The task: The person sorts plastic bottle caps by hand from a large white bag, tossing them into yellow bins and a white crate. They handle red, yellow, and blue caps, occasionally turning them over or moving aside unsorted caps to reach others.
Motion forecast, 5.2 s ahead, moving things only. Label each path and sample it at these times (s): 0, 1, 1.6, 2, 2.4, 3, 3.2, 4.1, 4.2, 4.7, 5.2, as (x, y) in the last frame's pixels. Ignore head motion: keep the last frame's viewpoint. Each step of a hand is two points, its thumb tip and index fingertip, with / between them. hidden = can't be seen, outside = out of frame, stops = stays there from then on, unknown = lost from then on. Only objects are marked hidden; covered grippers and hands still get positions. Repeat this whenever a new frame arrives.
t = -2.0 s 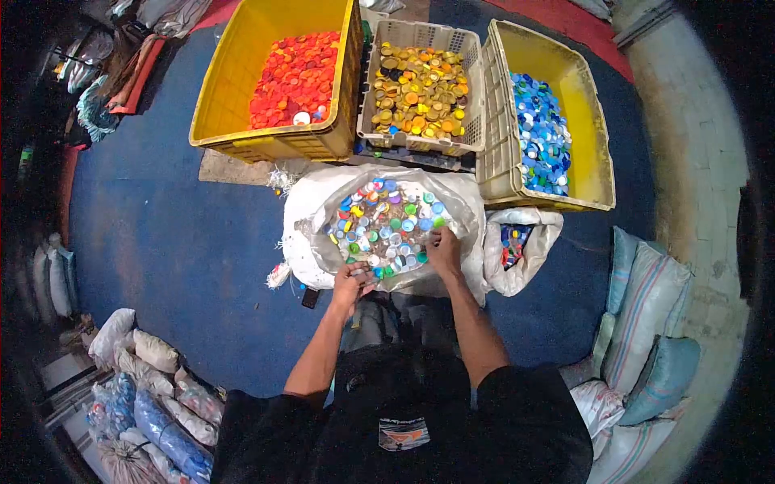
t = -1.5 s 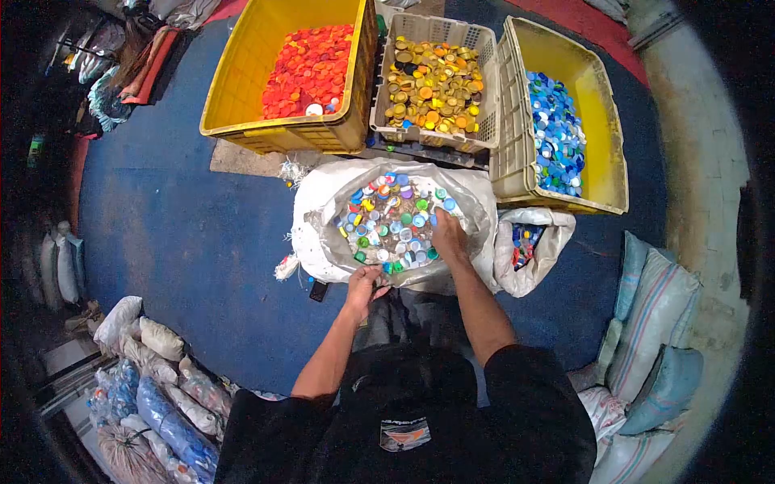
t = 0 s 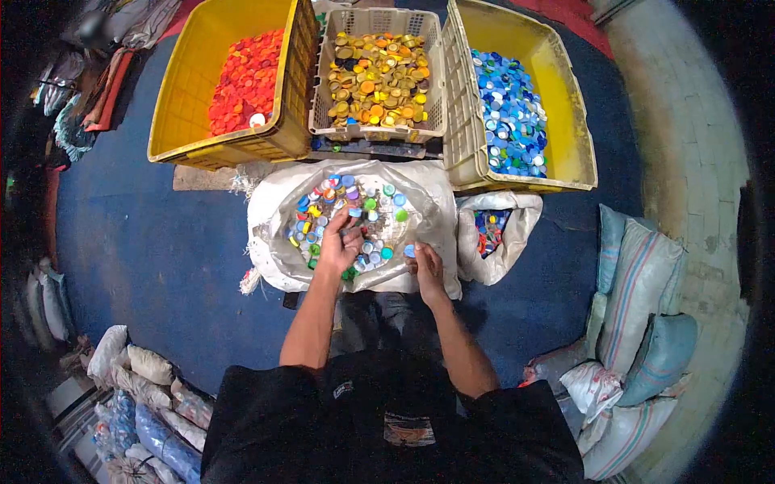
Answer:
handful of light blue bottle caps: (411, 250) (376, 221) (376, 221) (388, 239) (402, 253) (401, 268) (381, 259) (373, 282) (374, 281) (427, 304) (571, 199)
handful of light blue bottle caps: (351, 225) (316, 283) (322, 281) (331, 271) (359, 260) (358, 263) (345, 271) (322, 283) (326, 286) (391, 284) (549, 177)
left hand: (346, 213)/(352, 205) (311, 263)/(316, 269) (326, 262)/(326, 265) (346, 266)/(343, 264) (365, 268)/(357, 254) (364, 254)/(361, 260) (344, 249)/(349, 254) (321, 265)/(325, 263) (325, 269)/(330, 263) (395, 272)/(399, 276) (543, 137)/(556, 164)
right hand: (414, 248)/(409, 248) (372, 225)/(377, 207) (367, 225)/(376, 209) (384, 229)/(384, 224) (407, 243)/(401, 242) (397, 249)/(393, 254) (371, 261)/(376, 250) (378, 268)/(359, 255) (382, 270)/(362, 251) (439, 296)/(432, 286) (579, 221)/(573, 224)

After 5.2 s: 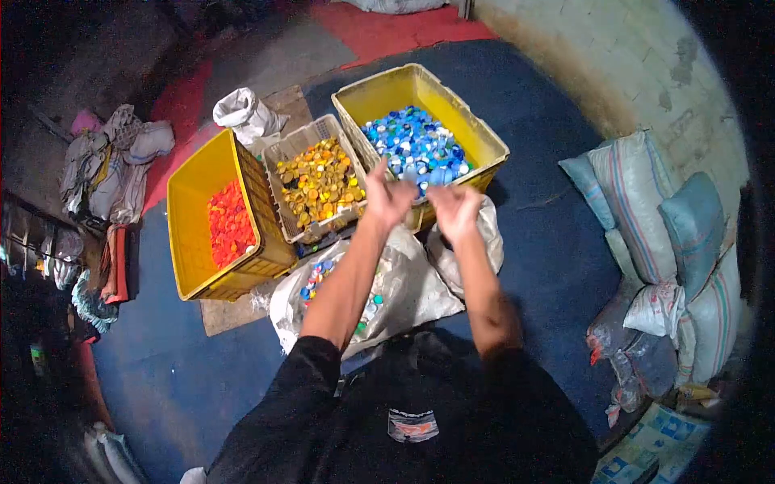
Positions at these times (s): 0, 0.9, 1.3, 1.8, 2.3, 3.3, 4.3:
handful of green bottle caps: hidden hidden hidden hidden (358, 305) (370, 304) (321, 326)
handful of green bottle caps: hidden hidden hidden hidden hidden (340, 325) (319, 359)
left hand: (384, 160)/(409, 167) (336, 356)/(339, 356) (354, 354)/(355, 354) (343, 345)/(342, 345) (347, 335)/(343, 334) (336, 326)/(336, 320) (316, 351)/(312, 344)
right hand: (458, 186)/(454, 191) (363, 322)/(361, 318) (357, 324)/(351, 317) (355, 320)/(352, 315) (360, 302)/(355, 299) (367, 294)/(367, 299) (326, 324)/(323, 317)

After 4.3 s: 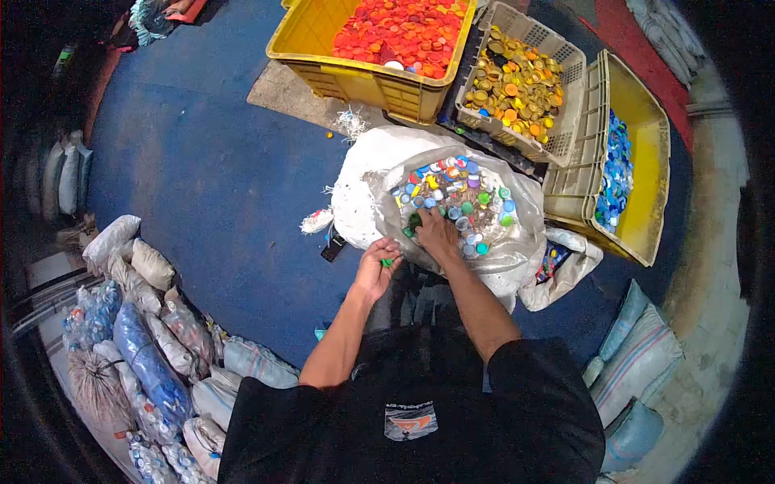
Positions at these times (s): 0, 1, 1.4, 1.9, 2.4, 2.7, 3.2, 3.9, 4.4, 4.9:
handful of green bottle caps: (413, 224) (473, 243) (480, 258) (483, 260) (500, 259) (499, 249) (487, 257) (495, 248) (509, 235) (487, 252)
handful of green bottle caps: (386, 261) (408, 231) (412, 234) (427, 225) (451, 251) (470, 259) (469, 264) (468, 253) (464, 250) (466, 259)
left hand: (392, 253)/(392, 238) (415, 233)/(408, 230) (417, 243)/(405, 239) (432, 228)/(424, 224) (457, 240)/(464, 234) (496, 274)/(490, 249) (489, 271)/(485, 246) (480, 259)/(470, 241) (471, 235)/(468, 247) (481, 239)/(480, 252)
right hand: (421, 228)/(423, 215) (478, 243)/(470, 231) (485, 257)/(477, 247) (488, 258)/(479, 246) (509, 266)/(501, 240) (502, 259)/(503, 231) (495, 258)/(489, 238) (502, 239)/(500, 232) (502, 240)/(508, 232) (480, 262)/(497, 246)

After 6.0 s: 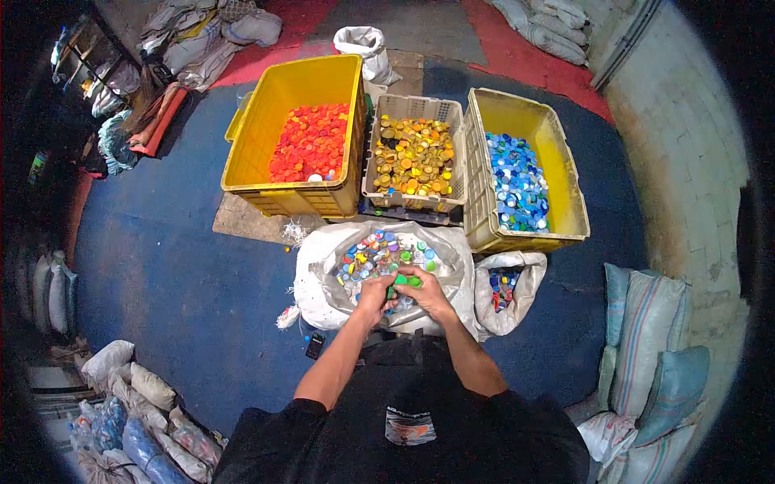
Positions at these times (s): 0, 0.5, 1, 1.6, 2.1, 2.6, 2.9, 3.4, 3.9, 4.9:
handful of green bottle caps: (408, 282) (426, 285) (427, 293) (462, 307) hidden hidden hidden hidden hidden hidden
handful of green bottle caps: (390, 293) (393, 295) (392, 289) (441, 300) hidden hidden hidden hidden hidden hidden
handful of dark green bottle caps: hidden hidden hidden hidden hidden hidden hidden hidden (375, 276) (396, 262)
left hand: (392, 271)/(398, 279) (397, 287)/(398, 278) (401, 291)/(398, 280) (443, 287)/(447, 291) (508, 158)/(506, 172) (377, 301)/(380, 298) (368, 316)/(359, 302) (370, 299)/(361, 297) (382, 279)/(373, 273) (399, 267)/(393, 257)
right hand: (398, 286)/(398, 272) (432, 276)/(423, 275) (431, 285)/(423, 274) (470, 298)/(463, 296) (570, 210)/(558, 206) (446, 282)/(457, 264) (438, 274)/(444, 250) (431, 273)/(439, 256) (426, 267)/(436, 260) (431, 302)/(429, 294)

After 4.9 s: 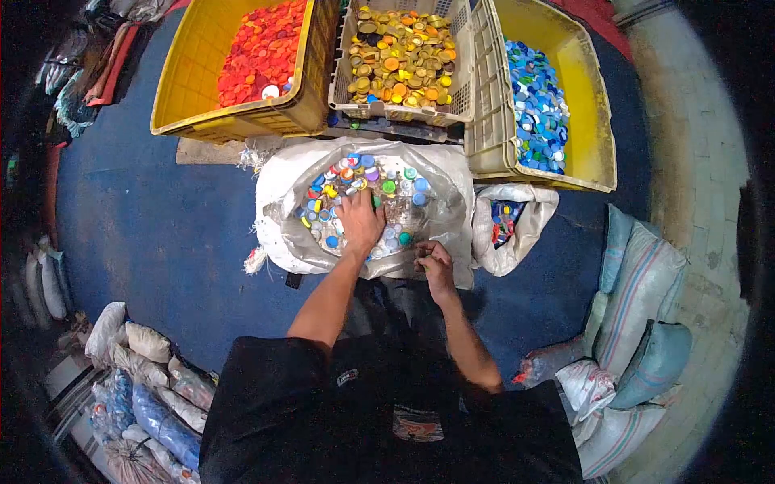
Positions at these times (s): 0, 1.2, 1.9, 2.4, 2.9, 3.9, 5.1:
handful of green and teal bottle caps: (421, 253) (384, 190) (403, 200) (414, 215) (416, 232) (425, 249) (406, 239)
handful of dark green bottle caps: (375, 201) (324, 249) (330, 257) (341, 222) (346, 218) (340, 218) (327, 253)
left hand: (379, 208)/(370, 195) (324, 247)/(322, 241) (329, 243)/(334, 240) (346, 229)/(338, 212) (346, 225)/(340, 210) (346, 218)/(337, 214) (322, 239)/(331, 238)
right hand: (421, 258)/(419, 246) (383, 196)/(388, 180) (392, 204)/(402, 199) (412, 201)/(416, 207) (422, 213)/(417, 226) (425, 225)/(424, 239) (406, 242)/(415, 233)

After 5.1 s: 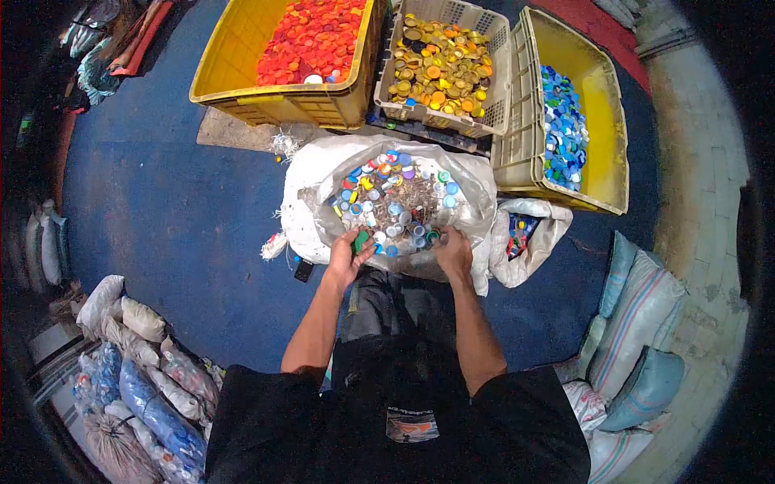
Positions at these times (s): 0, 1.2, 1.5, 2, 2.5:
handful of green and teal bottle caps: (436, 237) (473, 262) (477, 278) hidden hidden
handful of dark green bottle caps: (360, 242) (420, 254) (458, 265) hidden hidden
left hand: (357, 227)/(365, 228) (418, 240)/(428, 240) (461, 252)/(467, 254) (631, 184)/(618, 174) (408, 281)/(408, 271)
right hand: (436, 240)/(445, 233) (487, 261)/(471, 237) (492, 271)/(484, 262) (644, 216)/(627, 201) (468, 255)/(477, 232)

